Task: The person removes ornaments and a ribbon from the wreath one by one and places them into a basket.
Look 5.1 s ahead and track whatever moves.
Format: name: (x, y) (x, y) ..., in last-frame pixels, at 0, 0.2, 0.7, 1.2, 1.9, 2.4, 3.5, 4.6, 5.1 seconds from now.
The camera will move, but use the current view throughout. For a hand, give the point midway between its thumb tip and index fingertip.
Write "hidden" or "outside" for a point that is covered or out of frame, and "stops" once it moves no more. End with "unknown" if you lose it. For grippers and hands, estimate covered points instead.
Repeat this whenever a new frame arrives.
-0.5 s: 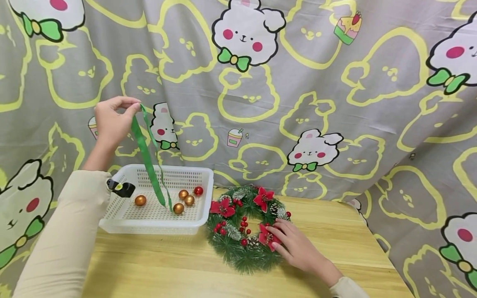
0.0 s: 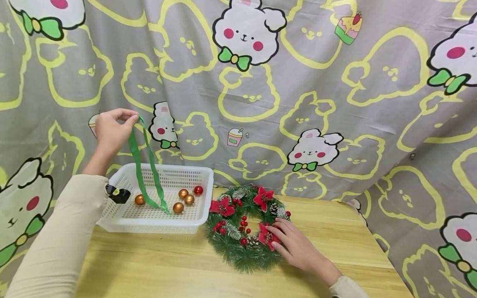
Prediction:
green ribbon: (139, 167) (140, 172) (153, 177) (166, 175) (161, 180) (156, 184) (165, 192) (168, 194) (168, 195)
left hand: (135, 113) (140, 122) (159, 138) (174, 143) (153, 157) (128, 167) (156, 182) (158, 183) (157, 186)

